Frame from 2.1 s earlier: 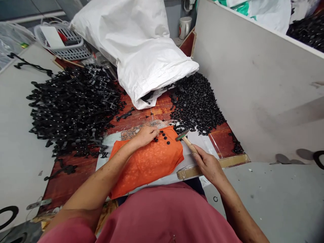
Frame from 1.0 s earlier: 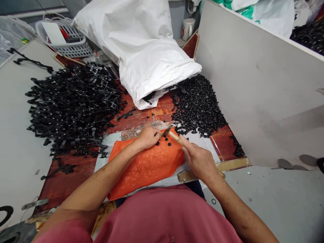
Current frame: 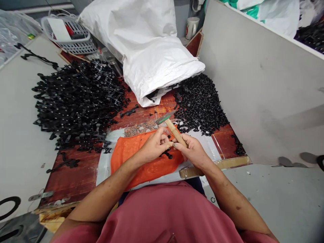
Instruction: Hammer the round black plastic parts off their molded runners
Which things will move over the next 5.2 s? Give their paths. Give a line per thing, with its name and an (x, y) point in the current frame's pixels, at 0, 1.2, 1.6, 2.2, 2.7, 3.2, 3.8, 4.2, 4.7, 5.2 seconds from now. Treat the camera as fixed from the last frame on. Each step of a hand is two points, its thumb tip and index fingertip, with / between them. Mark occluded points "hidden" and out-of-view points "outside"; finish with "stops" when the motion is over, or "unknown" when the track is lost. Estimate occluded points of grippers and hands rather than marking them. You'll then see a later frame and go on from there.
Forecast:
wooden-handled hammer: (177, 136) (196, 151) (195, 152) (196, 145) (182, 143) (186, 140) (194, 148) (195, 157) (195, 157) (196, 152)
black plastic runner strip: (168, 150) (161, 147) (160, 146) (160, 148) (160, 147) (170, 146) (165, 150) (170, 150) stops
left hand: (173, 142)/(170, 136) (166, 137)/(162, 144) (165, 137)/(161, 144) (166, 139)/(162, 143) (166, 138)/(162, 143) (174, 151)/(175, 143) (162, 139)/(162, 142) (168, 139)/(167, 143) stops
right hand: (175, 143)/(173, 141) (198, 157)/(194, 150) (197, 158)/(193, 150) (199, 154)/(195, 141) (189, 150)/(185, 137) (179, 145)/(179, 145) (192, 156)/(187, 151) (198, 164)/(193, 155) (198, 164)/(194, 155) (200, 160)/(196, 147)

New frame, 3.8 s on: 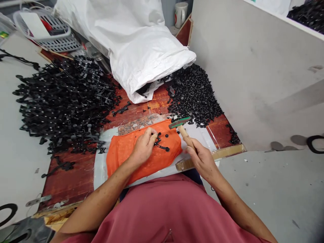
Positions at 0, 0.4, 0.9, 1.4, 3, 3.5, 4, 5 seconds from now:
wooden-handled hammer: (188, 140) (191, 150) (191, 150) (192, 145) hidden hidden (181, 148) (181, 148)
black plastic runner strip: (160, 145) (166, 145) (165, 145) (165, 146) (135, 152) hidden hidden hidden
left hand: (156, 135)/(157, 137) (163, 134)/(162, 138) (162, 133)/(161, 138) (163, 135)/(162, 137) (136, 143)/(133, 143) (120, 128)/(115, 115) (131, 143)/(131, 135) (133, 142)/(134, 137)
right hand: (187, 148)/(182, 144) (194, 156)/(190, 148) (194, 156)/(190, 148) (196, 152)/(191, 140) unknown

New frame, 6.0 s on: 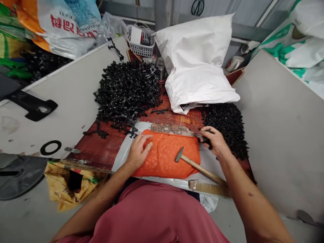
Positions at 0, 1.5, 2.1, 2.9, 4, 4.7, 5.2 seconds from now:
handful of round black plastic parts: (204, 138) (166, 150) (163, 148) (164, 150) (164, 150) (164, 150) (159, 149)
left hand: (150, 143)/(152, 137) (154, 157)/(156, 148) (153, 138)/(152, 139) (152, 141)/(154, 139) (147, 156)/(148, 157) (148, 153)/(149, 152) (149, 151)/(149, 152)
right hand: (201, 132)/(202, 132) (179, 156)/(178, 153) (169, 165)/(164, 155) (183, 150)/(179, 144) (167, 159)/(163, 159) (165, 164)/(163, 166) (154, 153)/(155, 154)

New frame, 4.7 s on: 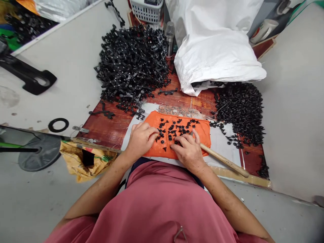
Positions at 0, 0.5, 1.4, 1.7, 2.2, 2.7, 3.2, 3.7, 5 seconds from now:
handful of round black plastic parts: (173, 130) (169, 131) (168, 130) (167, 131) (168, 136) (166, 135) (169, 135) (170, 133) (175, 133)
left hand: (157, 134)/(158, 134) (158, 132)/(158, 133) (149, 134)/(149, 136) (150, 133)/(151, 133) (159, 124)/(159, 125) (155, 121)/(155, 123) (152, 123)/(152, 125) (156, 125)/(158, 126) (163, 125)/(161, 128)
right hand: (175, 146)/(172, 147) (164, 134)/(164, 136) (165, 138)/(163, 140) (161, 130)/(161, 130) (167, 122)/(165, 122) (171, 124)/(169, 126) (161, 119)/(160, 122) (168, 114)/(165, 114) (195, 139)/(195, 137)

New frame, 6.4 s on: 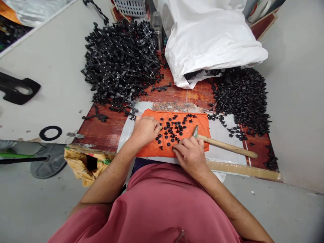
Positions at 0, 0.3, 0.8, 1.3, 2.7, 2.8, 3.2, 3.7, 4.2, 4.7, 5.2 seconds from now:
handful of round black plastic parts: (174, 130) (174, 130) (171, 130) (168, 131) (168, 130) (167, 130) (168, 130) (169, 133) stops
left hand: (161, 126)/(157, 130) (151, 123)/(150, 124) (157, 122)/(157, 125) (155, 120)/(153, 123) (154, 139)/(154, 141) (157, 140)/(155, 142) (156, 137)/(153, 141) (164, 124)/(161, 128) (166, 118)/(166, 120) (163, 125)/(161, 126) (164, 117)/(166, 118)
right hand: (175, 149)/(175, 148) (185, 140)/(183, 140) (175, 135)/(173, 136) (170, 132)/(169, 136) (175, 130)/(176, 131) (173, 131)/(175, 132) (174, 129)/(174, 129) (174, 122)/(172, 125) (176, 120)/(177, 124) (170, 124)/(171, 126) (177, 117)/(175, 119)

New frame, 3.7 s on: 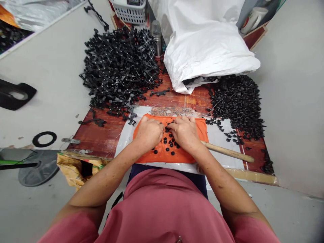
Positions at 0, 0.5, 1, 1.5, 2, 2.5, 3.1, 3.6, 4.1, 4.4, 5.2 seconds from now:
handful of round black plastic parts: (168, 138) (167, 139) (166, 141) (166, 139) (167, 139) (167, 139) (166, 139) (174, 137) (173, 135) (173, 135) (170, 135)
left hand: (163, 129)/(160, 133) (165, 123)/(165, 126) (162, 130)/(159, 131) (163, 122)/(164, 123) (165, 118)/(167, 118) (165, 122)/(165, 124) (164, 119)/(162, 123) (168, 136)/(166, 139) (169, 140)/(165, 144) (170, 140)/(167, 141) (162, 136)/(163, 138)
right hand: (172, 128)/(170, 130) (175, 126)/(175, 130) (169, 129)/(169, 131) (175, 122)/(174, 124) (179, 122)/(178, 125) (178, 124)/(177, 125) (175, 119)/(175, 123) (181, 140)/(179, 143) (180, 141)/(180, 145) (181, 141)/(181, 147) (179, 136)/(180, 141)

